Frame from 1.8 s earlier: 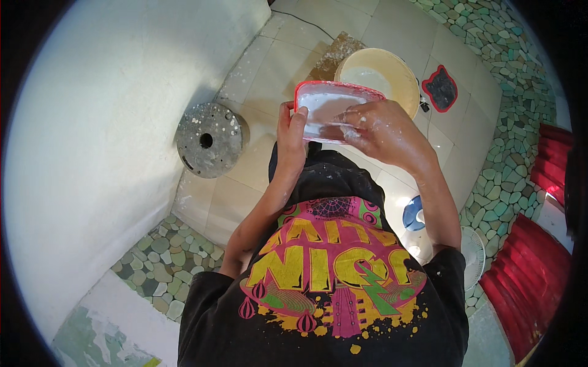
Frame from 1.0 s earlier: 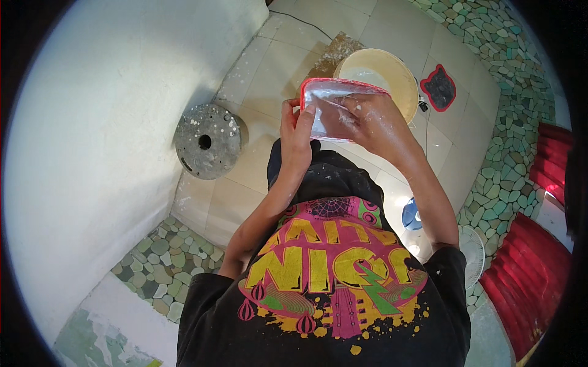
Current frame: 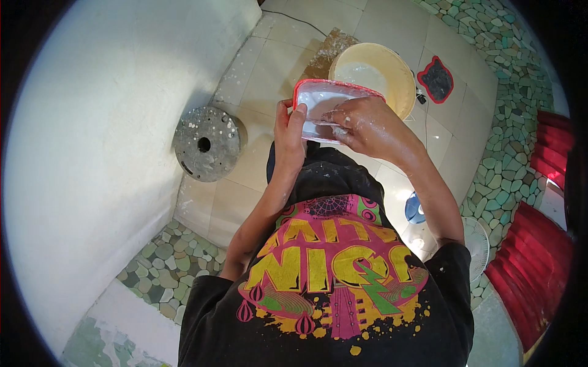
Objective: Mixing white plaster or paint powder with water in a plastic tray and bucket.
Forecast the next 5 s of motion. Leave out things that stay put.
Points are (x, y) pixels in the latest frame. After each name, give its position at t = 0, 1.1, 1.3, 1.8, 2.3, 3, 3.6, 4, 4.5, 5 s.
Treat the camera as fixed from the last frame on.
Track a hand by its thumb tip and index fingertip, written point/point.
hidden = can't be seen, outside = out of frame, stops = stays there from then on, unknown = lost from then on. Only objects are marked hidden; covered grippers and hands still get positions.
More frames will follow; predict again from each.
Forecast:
red plastic tray: (337, 112) (335, 118) (334, 120) (331, 119) (330, 120) (331, 122) (334, 125) (334, 126) (330, 124) (330, 123)
plaster-coated flat scraper: (329, 125) (326, 128) (330, 128) (323, 112) (322, 125) (319, 130) (323, 137) (339, 116) (328, 127) (324, 122)
left hand: (297, 105)/(302, 102) (298, 118)/(300, 110) (296, 119)/(299, 111) (296, 119)/(295, 108) (291, 118)/(295, 110) (290, 118)/(294, 108) (296, 119)/(298, 109) (294, 120)/(300, 112) (289, 116)/(297, 108) unknown
right hand: (339, 131)/(331, 124) (340, 138)/(332, 129) (344, 135)/(331, 123) (331, 121)/(321, 108) (334, 137)/(321, 124) (330, 141)/(319, 129) (335, 148)/(322, 138) (346, 127)/(337, 116) (338, 141)/(328, 130) (330, 135)/(322, 124)

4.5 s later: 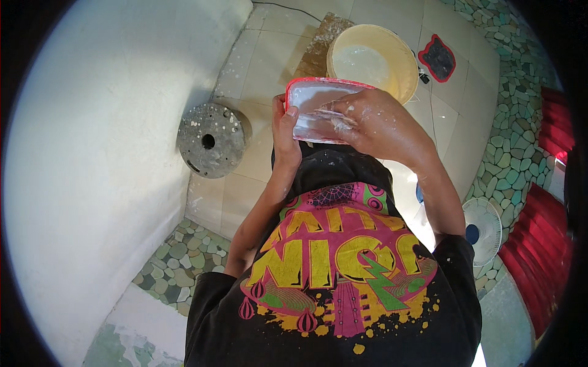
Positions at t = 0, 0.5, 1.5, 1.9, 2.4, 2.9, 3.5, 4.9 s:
plaster-coated flat scraper: (329, 114) (324, 109) (334, 103) (328, 113) (326, 100) (324, 113) (332, 107) (330, 115)
right hand: (340, 128)/(329, 117) (332, 122)/(323, 112) (340, 119)/(335, 107) (339, 124)/(330, 113) (337, 114)/(327, 100) (336, 124)/(327, 114) (339, 120)/(331, 108) (344, 127)/(331, 114)

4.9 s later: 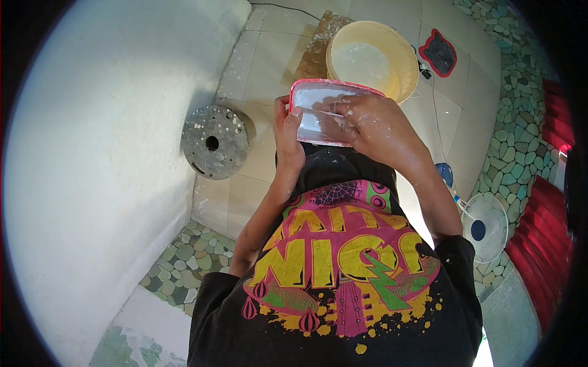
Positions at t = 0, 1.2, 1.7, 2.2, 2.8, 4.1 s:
plaster-coated flat scraper: (329, 113) (345, 115) (338, 107) (329, 118) (328, 110) (343, 118)
left hand: (292, 108)/(300, 101) (295, 108)/(301, 100) (299, 107)/(307, 102) (300, 111)/(305, 104) (297, 114)/(303, 105) (306, 115)/(309, 103)
right hand: (343, 125)/(330, 112) (361, 126)/(346, 110) (354, 120)/(344, 107) (344, 131)/(335, 116) (339, 124)/(336, 112) (354, 132)/(341, 116)

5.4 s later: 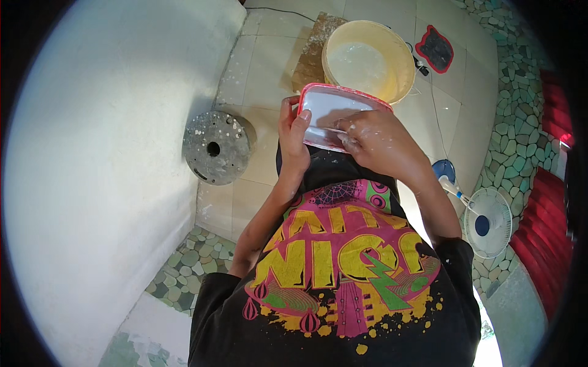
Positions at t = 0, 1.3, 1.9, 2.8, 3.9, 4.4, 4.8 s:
plaster-coated flat scraper: (334, 131) (337, 136) (335, 122) (338, 111) (341, 122) (345, 115) (332, 118)
right hand: (346, 144)/(337, 131) (347, 143)/(338, 130) (347, 135)/(337, 119) (353, 127)/(339, 110) (351, 136)/(343, 119) (354, 130)/(351, 114) (344, 129)/(340, 116)

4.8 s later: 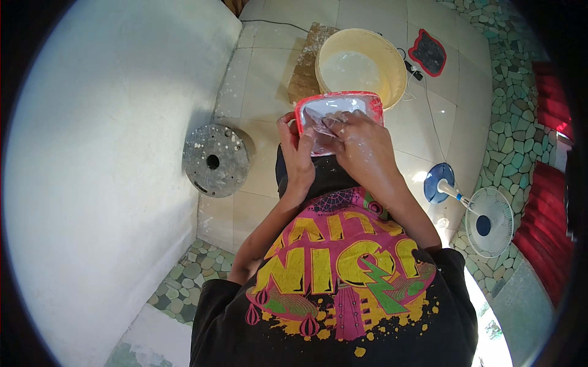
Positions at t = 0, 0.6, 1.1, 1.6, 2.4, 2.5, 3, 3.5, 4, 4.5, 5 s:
red plastic tray: (339, 123) (338, 120) (336, 119) (327, 120) (327, 122) (330, 123) (332, 121) (332, 120) (335, 125) (332, 124) (332, 120)
plaster-coated flat scraper: (324, 128) (326, 122) (325, 114) (322, 138) (319, 141) (323, 128) (325, 135) (326, 127) (333, 113) (326, 133) (325, 122)
left hand: (306, 127)/(299, 113) (303, 127)/(300, 112) (296, 122)/(299, 111) (286, 119)/(294, 110) (285, 120)/(293, 111) (286, 120)/(294, 111) (288, 119)/(298, 112) (288, 120)/(298, 111) (294, 123)/(301, 115) (289, 122)/(298, 113) (291, 119)/(296, 110)
right hand: (336, 137)/(332, 125) (342, 133)/(337, 120) (340, 126)/(331, 112) (339, 141)/(327, 135) (334, 147)/(321, 138) (334, 140)/(321, 131) (341, 143)/(327, 134) (340, 134)/(325, 121) (348, 127)/(333, 111) (339, 147)/(321, 131) (341, 135)/(327, 117)

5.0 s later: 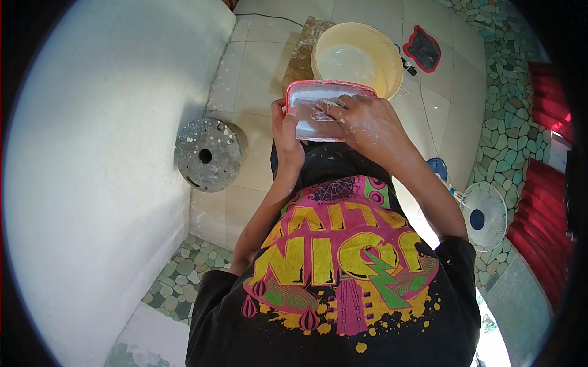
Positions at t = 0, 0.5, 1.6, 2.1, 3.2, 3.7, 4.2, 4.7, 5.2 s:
red plastic tray: (331, 110) (334, 114) (332, 103) (332, 97) (333, 88) (336, 90) (329, 90) (321, 90) (319, 89)
plaster-coated flat scraper: (324, 112) (339, 107) (356, 94) (352, 127) (350, 117) (359, 120) (371, 118) (389, 121) (415, 94)
left hand: (289, 108)/(294, 100) (293, 110)/(299, 104) (287, 99)/(297, 94) (286, 93)/(294, 88) (295, 84)/(296, 86) (295, 85)/(304, 88) (290, 87)/(305, 88) (279, 91)/(296, 85) (273, 93)/(284, 86)
right hand: (340, 126)/(326, 107) (352, 115)/(334, 100) (370, 113)/(363, 92) (366, 147)/(347, 130) (364, 141)/(347, 118) (373, 146)/(359, 124) (385, 144)/(372, 124) (405, 151)/(397, 137) (419, 112)/(419, 97)

